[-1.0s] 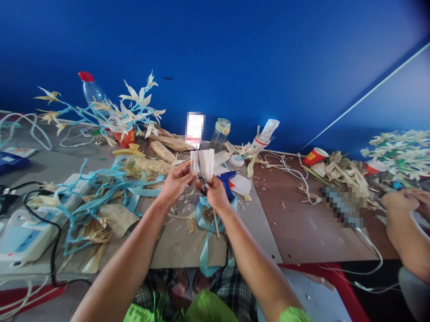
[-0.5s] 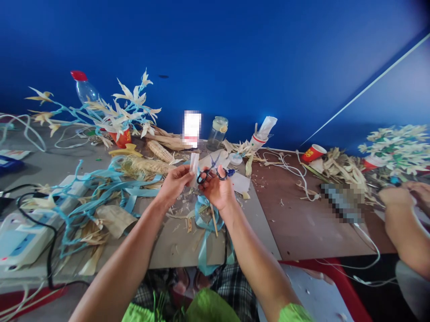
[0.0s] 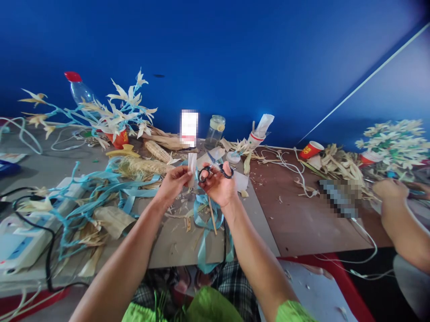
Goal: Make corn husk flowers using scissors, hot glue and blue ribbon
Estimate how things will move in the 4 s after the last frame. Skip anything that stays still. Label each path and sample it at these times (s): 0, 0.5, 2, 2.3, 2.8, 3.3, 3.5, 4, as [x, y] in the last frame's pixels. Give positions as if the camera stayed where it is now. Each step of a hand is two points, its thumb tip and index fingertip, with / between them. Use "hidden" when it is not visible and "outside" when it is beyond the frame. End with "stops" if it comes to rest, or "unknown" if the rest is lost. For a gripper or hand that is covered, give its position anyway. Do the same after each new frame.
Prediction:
black-handled scissors: [214, 165] [217, 167] [214, 170] [213, 171] [205, 173] [194, 180] [194, 182] [192, 186]
narrow corn husk strip: [192, 163] [203, 174] [191, 167] [189, 170] [181, 165] [172, 162] stops
left hand: [195, 173]/[194, 175] [203, 182]/[197, 189] [191, 168]/[190, 172] [195, 171]/[193, 174] [181, 163]/[179, 168] [167, 158]/[168, 163] stops
right hand: [224, 161]/[208, 166] [209, 170]/[214, 162] [207, 170]/[214, 166] [205, 171]/[213, 167] [197, 177]/[200, 171] [192, 186]/[189, 182] [193, 189]/[190, 185] [190, 195]/[189, 189]

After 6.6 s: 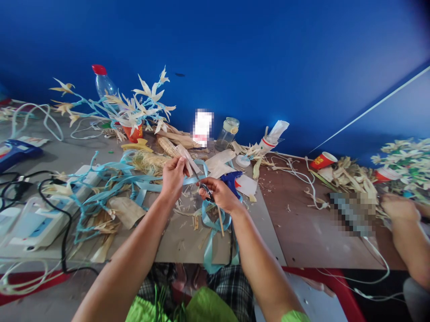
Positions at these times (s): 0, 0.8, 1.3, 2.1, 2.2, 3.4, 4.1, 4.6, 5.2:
black-handled scissors: [202, 185] [201, 184] [201, 184] [203, 184] [203, 184] [206, 179] [212, 175] [217, 172] [234, 169]
narrow corn husk strip: [186, 158] [190, 160] [191, 160] [191, 159] [191, 159] [196, 164] [198, 168] [199, 169] [214, 178]
left hand: [185, 156]/[188, 165] [191, 160]/[192, 168] [191, 160]/[193, 166] [192, 160]/[194, 163] [192, 160]/[192, 164] [201, 166]/[201, 171] [202, 167]/[199, 171] [204, 169]/[200, 170] [210, 182]/[210, 184]
right hand: [197, 192]/[198, 185] [193, 189]/[196, 184] [195, 189]/[197, 183] [196, 190]/[199, 183] [196, 190]/[198, 184] [201, 185]/[202, 180] [217, 169]/[209, 174] [219, 169]/[215, 171] [228, 169]/[231, 166]

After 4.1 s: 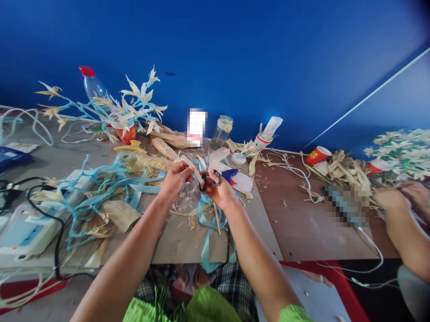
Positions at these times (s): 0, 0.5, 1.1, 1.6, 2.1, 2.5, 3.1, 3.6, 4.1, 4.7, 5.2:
black-handled scissors: [206, 174] [211, 171] [228, 167] [219, 167] [218, 168] [211, 170] [209, 177] [208, 178] [209, 178] [217, 167] [222, 167]
narrow corn husk strip: [191, 168] [193, 169] [208, 177] [196, 166] [193, 166] [191, 161] [190, 161] [190, 162] [190, 165] [197, 169] [199, 175]
left hand: [195, 167]/[193, 170] [197, 169]/[194, 170] [205, 182]/[205, 184] [196, 167]/[196, 172] [194, 168]/[195, 172] [189, 163]/[188, 167] [188, 164]/[187, 168] [188, 165]/[188, 169] [189, 166]/[188, 170] [196, 168]/[195, 174] [198, 170]/[196, 174]
right hand: [211, 168]/[204, 173] [213, 168]/[209, 170] [222, 167]/[226, 164] [219, 166]/[214, 167] [217, 167]/[214, 167] [211, 174]/[207, 173] [205, 182]/[204, 178] [204, 183]/[203, 178] [206, 181]/[205, 177] [213, 171]/[212, 167] [216, 170]/[219, 164]

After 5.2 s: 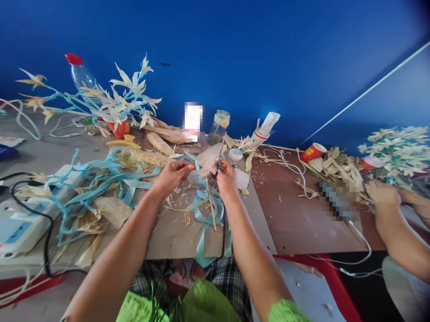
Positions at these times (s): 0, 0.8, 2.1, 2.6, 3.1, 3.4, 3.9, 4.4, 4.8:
black-handled scissors: [218, 162] [225, 162] hidden [214, 161] [207, 163] [206, 164] [200, 173] [196, 175] [194, 174]
narrow corn husk strip: [195, 171] [206, 171] [176, 162] [186, 163] [186, 162] [178, 158] [174, 155] stops
left hand: [193, 166]/[192, 169] [205, 170]/[203, 172] [190, 162]/[188, 169] [192, 164]/[190, 169] [193, 163]/[190, 168] [183, 157]/[180, 161] [182, 157]/[177, 159] [177, 154]/[172, 161] [175, 153]/[172, 159]
right hand: [212, 166]/[216, 159] [218, 162]/[221, 160] [179, 196]/[166, 187] [205, 163]/[209, 153] [199, 166]/[204, 158] [199, 168]/[202, 159] [195, 180]/[194, 170] [191, 184]/[190, 174] [191, 184]/[190, 175]

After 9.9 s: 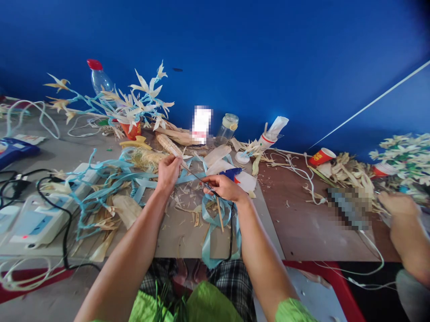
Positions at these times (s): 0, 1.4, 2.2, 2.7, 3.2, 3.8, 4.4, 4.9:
black-handled scissors: [201, 180] [206, 172] [202, 177] stops
narrow corn husk strip: [179, 159] [177, 155] [197, 163] [205, 162] [215, 166] [229, 163] [217, 169] [214, 175]
left hand: [182, 159]/[179, 166] [184, 154]/[181, 159] [203, 164]/[202, 165] [195, 160]/[194, 164] [177, 154]/[170, 154] [166, 147]/[164, 150] [174, 166]/[172, 166] [200, 168]/[201, 168]
right hand: [203, 191]/[197, 184] [205, 181]/[207, 171] [206, 171]/[204, 166] [219, 165]/[218, 168] [221, 165]/[225, 167] [228, 162]/[230, 167] [223, 163]/[227, 168] [217, 166]/[218, 167]

